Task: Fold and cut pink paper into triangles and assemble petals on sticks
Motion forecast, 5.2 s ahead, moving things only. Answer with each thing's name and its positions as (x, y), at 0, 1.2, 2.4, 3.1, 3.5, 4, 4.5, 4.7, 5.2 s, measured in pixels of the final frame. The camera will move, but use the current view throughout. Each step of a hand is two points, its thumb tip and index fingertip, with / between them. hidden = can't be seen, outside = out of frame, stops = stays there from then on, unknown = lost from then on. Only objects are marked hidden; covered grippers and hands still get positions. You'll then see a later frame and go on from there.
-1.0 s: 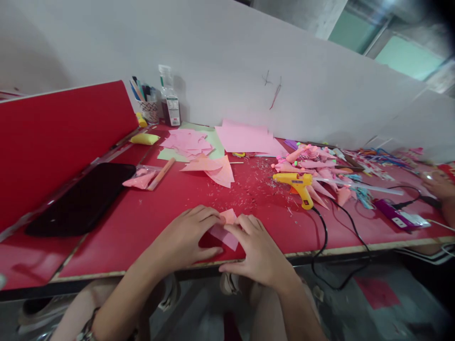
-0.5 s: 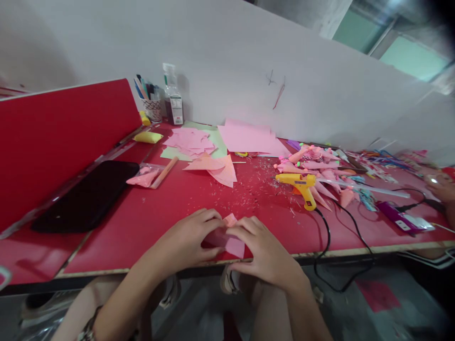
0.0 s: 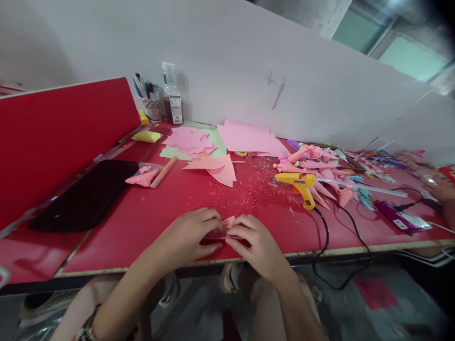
folded pink paper: (225, 228) (224, 228) (223, 226) (225, 226) (225, 223) (226, 214) (228, 220) (228, 223) (224, 223)
yellow hot glue gun: (299, 184) (299, 184) (299, 184) (299, 184) (299, 184) (299, 184) (297, 183) (297, 182) (282, 188)
left hand: (217, 242)/(222, 236) (213, 231)/(199, 236) (203, 230)/(217, 229) (201, 229)/(218, 226) (196, 233)/(220, 221) (215, 239)/(226, 224) (220, 263)/(230, 219) (219, 265)/(230, 225) (221, 256)/(226, 223)
right hand: (230, 239)/(226, 239) (233, 227)/(238, 237) (219, 232)/(228, 215) (250, 229)/(240, 217) (237, 229)/(230, 217) (290, 205)/(285, 194) (301, 196)/(310, 184) (302, 196)/(304, 188) (284, 213)/(297, 188)

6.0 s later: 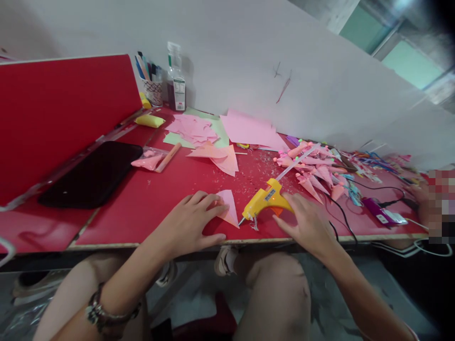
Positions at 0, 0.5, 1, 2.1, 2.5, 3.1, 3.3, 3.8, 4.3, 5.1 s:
folded pink paper: (227, 207) (228, 208) (228, 207) (227, 208) (227, 207) (228, 203) (229, 201) (227, 196) stops
yellow hot glue gun: (266, 199) (266, 199) (265, 197) (256, 175) (273, 171) (291, 168) (288, 166) (284, 169) stops
left hand: (225, 235)/(229, 210) (225, 235)/(228, 210) (225, 235)/(229, 210) (223, 235)/(222, 212) (219, 226)/(220, 212) (214, 220)/(220, 204) (216, 221)/(220, 200) (217, 223)/(218, 199) (220, 225)/(222, 201) (223, 227)/(225, 200)
right hand: (276, 216)/(279, 196) (279, 213)/(280, 195) (279, 210)/(280, 194) (270, 186)/(270, 173) (274, 188)/(285, 171) (297, 183)/(299, 173) (290, 182)/(293, 174) (286, 181)/(287, 177) (281, 198)/(282, 200) (253, 197)/(250, 193)

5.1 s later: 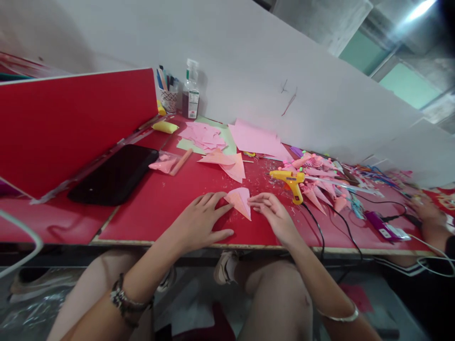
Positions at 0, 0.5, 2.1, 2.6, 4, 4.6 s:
right hand: (261, 203)/(258, 199) (261, 204)/(257, 200) (247, 198)/(230, 200) (257, 201)/(237, 207) (267, 211)/(247, 215) (257, 203)/(243, 197)

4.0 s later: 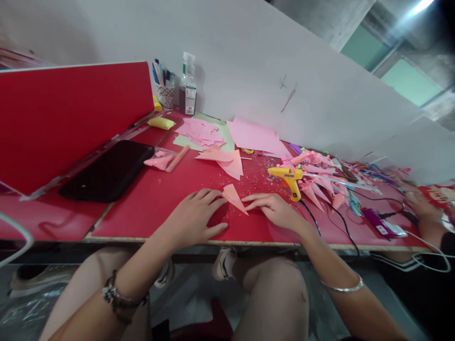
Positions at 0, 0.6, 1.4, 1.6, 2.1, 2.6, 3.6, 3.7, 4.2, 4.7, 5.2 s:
folded pink paper: (234, 198) (234, 197) (234, 197) (233, 197) (232, 200) (242, 194) (238, 183) stops
left hand: (227, 223)/(228, 202) (225, 223)/(228, 202) (226, 223)/(228, 201) (226, 224)/(227, 202) (222, 206)/(223, 192) (245, 186)/(228, 194) (238, 187)/(231, 195) (238, 192)/(231, 201) (235, 192)/(226, 199) stops
right hand: (264, 208)/(244, 212) (254, 200)/(240, 194) (235, 196)/(223, 172) (232, 193)/(222, 173) (236, 189)/(228, 182) (250, 182)/(250, 165) (238, 201)/(238, 205) (237, 201)/(237, 205) (236, 204)/(236, 206) stops

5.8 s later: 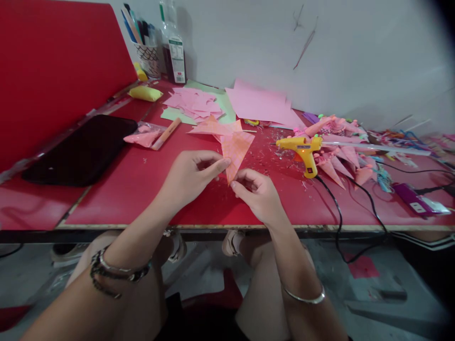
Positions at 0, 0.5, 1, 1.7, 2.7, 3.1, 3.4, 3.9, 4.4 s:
folded pink paper: (235, 152) (233, 150) (232, 150) (230, 146) (240, 169) (244, 177) (247, 177) (250, 180) (250, 183)
left hand: (229, 163)/(226, 173) (229, 160)/(226, 172) (228, 160)/(226, 171) (226, 158)/(225, 167) (226, 162)/(224, 145) (236, 178)/(233, 187) (240, 181)/(229, 197) (237, 183)/(229, 193) (237, 183)/(230, 193)
right hand: (232, 185)/(233, 186) (238, 179)/(234, 183) (233, 182)/(234, 186) (232, 184)/(232, 187) (248, 184)/(239, 172) (246, 176)/(240, 177) (247, 177)/(249, 176) (255, 177)/(257, 177) (259, 177)/(259, 179)

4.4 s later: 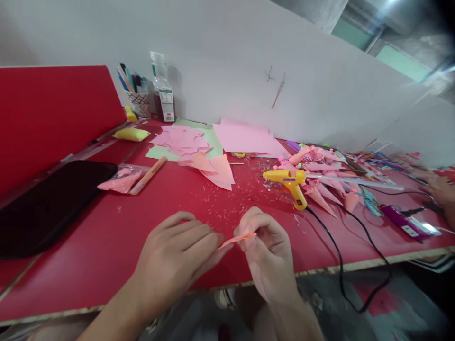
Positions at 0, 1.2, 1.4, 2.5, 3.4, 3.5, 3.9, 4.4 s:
left hand: (223, 240)/(216, 250) (224, 240)/(219, 250) (223, 244)/(219, 252) (228, 245)/(218, 263) (229, 243)/(215, 265) (228, 241)/(214, 263) (228, 243)/(215, 263) (227, 239)/(214, 259)
right hand: (245, 236)/(247, 238) (252, 238)/(252, 240) (252, 240)/(253, 243) (254, 231)/(258, 236) (246, 226)/(251, 230) (258, 220)/(261, 227) (241, 231)/(245, 233) (251, 215)/(247, 214)

